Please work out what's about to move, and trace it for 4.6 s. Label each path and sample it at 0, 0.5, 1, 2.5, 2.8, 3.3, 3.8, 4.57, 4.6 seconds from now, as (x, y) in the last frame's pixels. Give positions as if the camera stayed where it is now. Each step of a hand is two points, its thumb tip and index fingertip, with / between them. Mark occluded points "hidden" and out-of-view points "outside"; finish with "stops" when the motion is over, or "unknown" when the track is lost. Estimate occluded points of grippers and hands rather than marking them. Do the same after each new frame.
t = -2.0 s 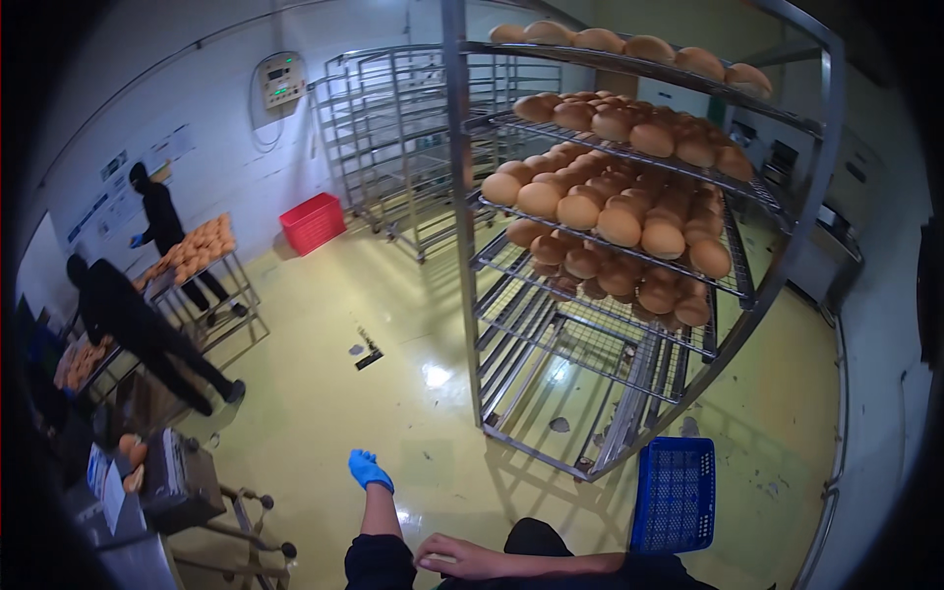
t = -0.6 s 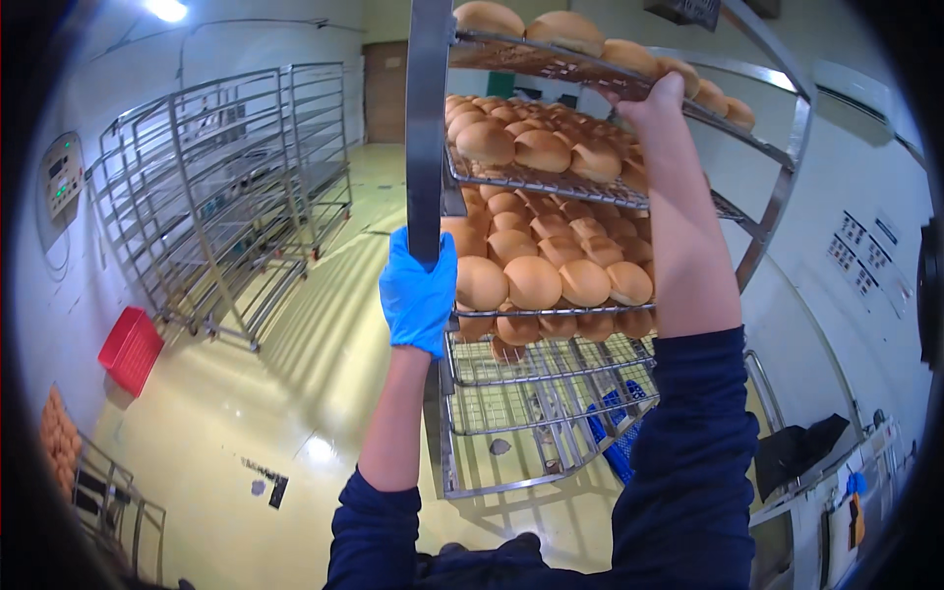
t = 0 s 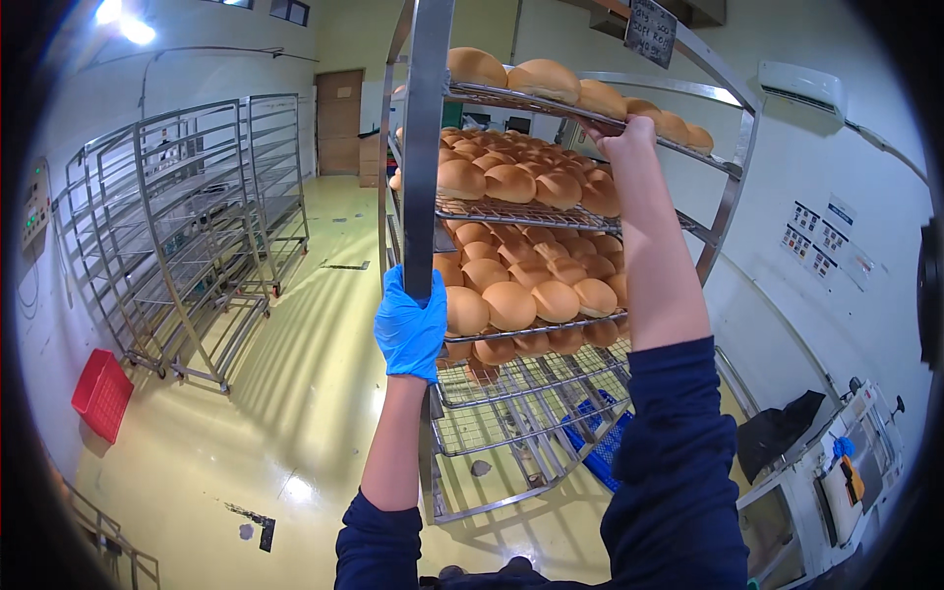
wire tray of buns: (575, 100) (620, 89) (699, 127) hidden outside outside outside outside outside
left hand: (435, 274)/(413, 270) (581, 242)/(557, 205) (534, 117)/(576, 106) (771, 507)/(798, 473) outside/(715, 583) outside outside outside outside
right hand: (627, 112)/(606, 99) (786, 165)/(758, 150) unknown

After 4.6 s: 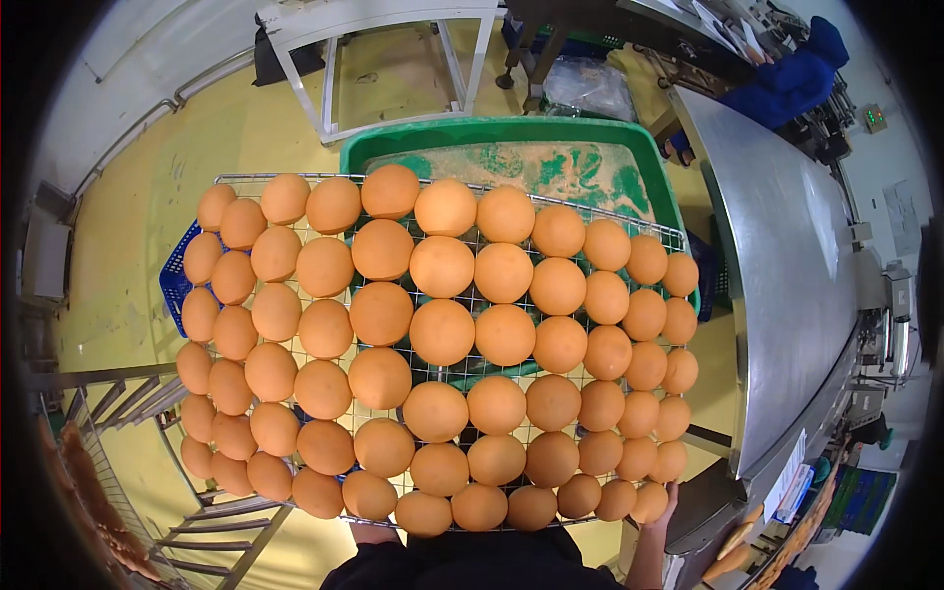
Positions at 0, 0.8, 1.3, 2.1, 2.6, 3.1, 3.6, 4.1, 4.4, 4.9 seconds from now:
wire tray of buns: (443, 347) (466, 314) (451, 311) (431, 338) (413, 373) (416, 367) (455, 344) (476, 312) (467, 276) (495, 294)
black-handled knife: hidden hidden hidden hidden hidden hidden (471, 455) (573, 519) (624, 463) hidden
round golden bun: (671, 417) (693, 332) (692, 290) (723, 317) (731, 333) (727, 332) (722, 328) (704, 308) (691, 292) (662, 308)
round golden bun: (649, 501) (686, 425) (693, 383) (727, 419) (733, 441) (729, 439) (725, 433) (704, 412) (690, 388) (667, 407)
round golden bun: (668, 462) (700, 379) (703, 337) (735, 368) (743, 387) (739, 386) (733, 381) (715, 361) (702, 339) (676, 358)
round golden bun: (615, 499) (652, 424) (660, 385) (695, 422) (704, 448) (698, 445) (695, 436) (668, 407) (652, 380) (625, 411)
left hand: (391, 467)/(402, 454) (369, 425)/(349, 409) (334, 476)/(354, 453) (389, 482)/(412, 476) (388, 505)/(413, 508) (388, 503)/(412, 505) (386, 480)/(402, 486) (373, 463)/(381, 449) (325, 427)/(332, 415) (288, 421)/(300, 400)
right hand: (679, 478)/(666, 468) (708, 399)/(694, 392) (700, 385)/(689, 365) (444, 440)/(442, 432) (424, 403)/(425, 393) (415, 399)/(417, 390) (469, 492)/(470, 478) (558, 522)/(560, 522) (620, 458)/(613, 454) (639, 369)/(631, 360)

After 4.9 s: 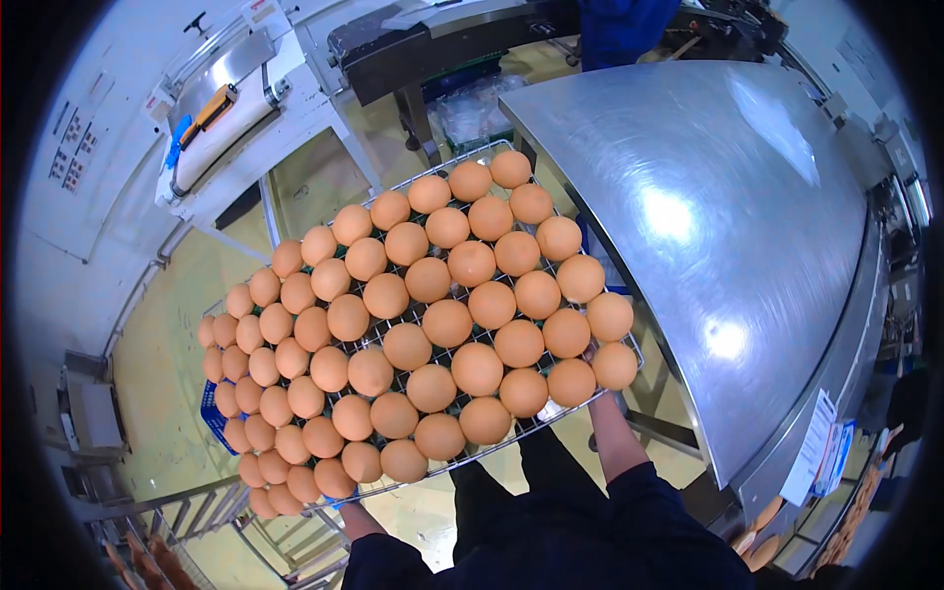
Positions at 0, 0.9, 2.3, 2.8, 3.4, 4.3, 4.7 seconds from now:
wire tray of buns: (413, 324) (416, 335) (396, 338) (403, 334) (389, 332) stops
black-handled knife: hidden hidden (695, 386) (623, 253) (615, 222) (352, 383) (381, 368)
round golden bun: (580, 277) (598, 291) (579, 271) (579, 271) (590, 267) (267, 473) (144, 406)
round golden bun: (614, 364) (627, 380) (621, 359) stops
round golden bun: (609, 316) (624, 328) (610, 310) stops
round golden bun: (571, 382) (584, 399) (578, 373) stops
left hand: (307, 464)/(313, 448) (312, 478)/(319, 461) (290, 499)/(286, 491) (380, 452)/(380, 442) (389, 403)/(392, 388) (258, 478)/(264, 459) (156, 464)/(160, 435)
right hand: (587, 339)/(580, 334) (593, 374)/(588, 369) (675, 417)/(678, 413) (602, 281)/(627, 275) (598, 258)/(620, 251) (358, 430)/(370, 438) (381, 412)/(388, 421)

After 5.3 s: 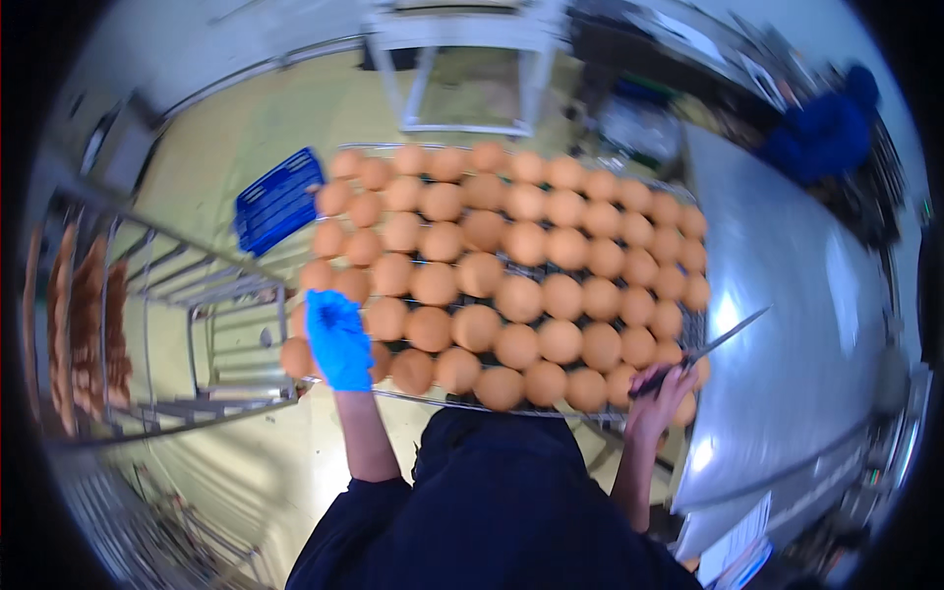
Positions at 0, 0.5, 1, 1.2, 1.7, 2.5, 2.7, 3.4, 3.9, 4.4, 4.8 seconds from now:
black-handled knife: (693, 355) (751, 455) (730, 447) (737, 440) (766, 433) (772, 388) (759, 400) (719, 393) (629, 429) (673, 455) (669, 520)
round golden bun: (681, 409) (681, 409) (672, 406) (708, 401) (777, 402) (743, 391) (729, 390) (631, 403) (567, 435) (633, 429) (740, 403)
left hand: (309, 302)/(323, 298) (674, 410)/(682, 372) (665, 424)/(684, 396) (712, 419)/(713, 388) (756, 381)/(771, 345) (685, 339)/(732, 328) (664, 339)/(713, 320) (587, 346)/(638, 338) (548, 410)/(589, 358) (629, 389)/(642, 402) (714, 393)/(714, 364)
right hand: (681, 370)/(681, 351) (747, 457)/(748, 449) (731, 447)/(730, 442) (741, 439)/(739, 433) (751, 413)/(756, 420) (757, 380)/(764, 381) (740, 399)/(753, 392) (674, 388)/(702, 376) (588, 420)/(611, 424) (669, 447)/(671, 455) (671, 521)/(664, 526)

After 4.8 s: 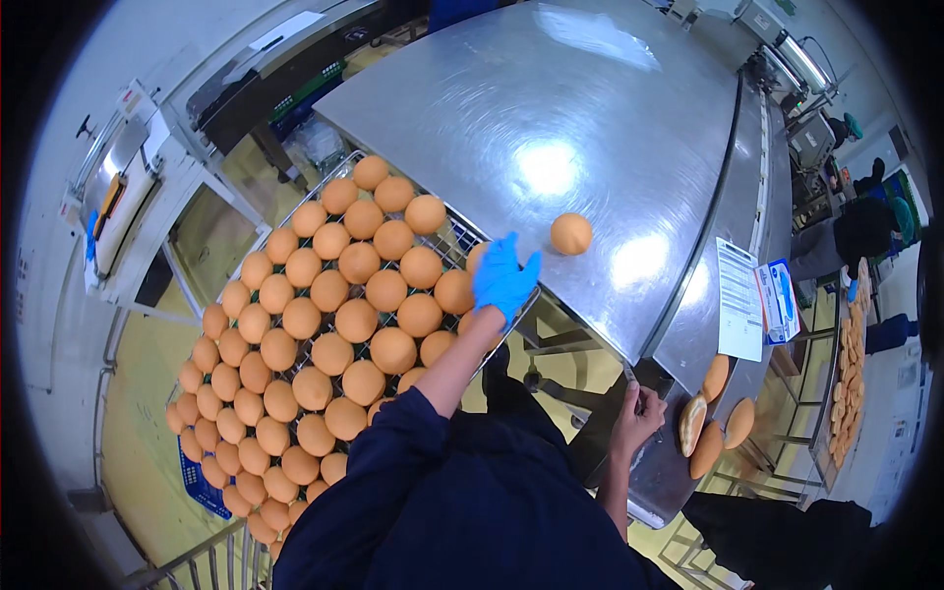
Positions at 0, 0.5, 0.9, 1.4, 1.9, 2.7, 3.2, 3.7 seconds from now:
black-handled knife: (633, 383) (602, 331) (482, 410) (455, 459) (430, 476) (468, 411) (493, 423) (476, 440)
round golden bun: (571, 233) (575, 109) stops
round golden bun: (482, 261) (486, 272) (370, 409) (343, 487) (350, 491) (356, 460) (364, 471) (360, 477)
left hand: (537, 257)/(512, 236) (454, 247)/(487, 234) (297, 424)/(346, 339) (289, 510)/(327, 408) (340, 521)/(330, 420) (403, 482)/(343, 426) (401, 489)/(349, 437) (396, 499)/(338, 448)
right hand: (634, 385)/(637, 391) (584, 319)/(592, 325) (436, 417)/(455, 411) (424, 455)/(442, 452) (407, 478)/(426, 468) (424, 423)/(449, 412) (446, 433)/(475, 422) (436, 447)/(461, 439)

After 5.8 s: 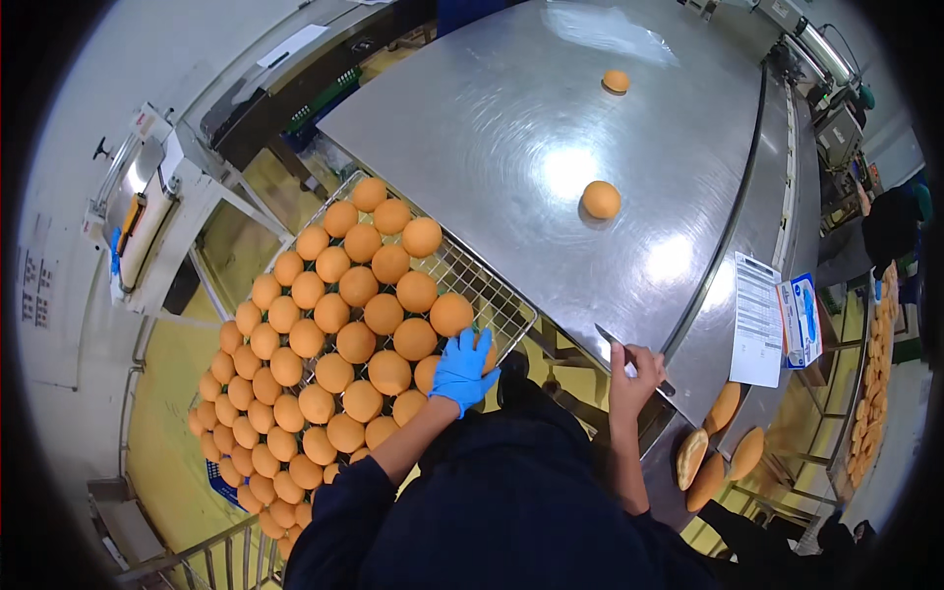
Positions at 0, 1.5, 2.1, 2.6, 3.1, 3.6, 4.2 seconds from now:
black-handled knife: (633, 358) (429, 422) (417, 422) (421, 370) (435, 376) (463, 370) (465, 384)
round golden bun: (479, 353) (367, 438) (361, 440) (359, 440) (380, 417) (363, 381) (338, 403)
left hand: (497, 370)/(484, 334) (305, 440)/(347, 390) (309, 451)/(332, 393) (295, 441)/(337, 393) (313, 412)/(359, 376) (301, 395)/(354, 346) (288, 427)/(324, 371)
right hand: (611, 349)/(622, 352) (396, 438)/(413, 428) (382, 427)/(397, 418) (397, 375)/(409, 374) (406, 388)/(420, 378) (431, 379)/(449, 371) (415, 387)/(434, 380)

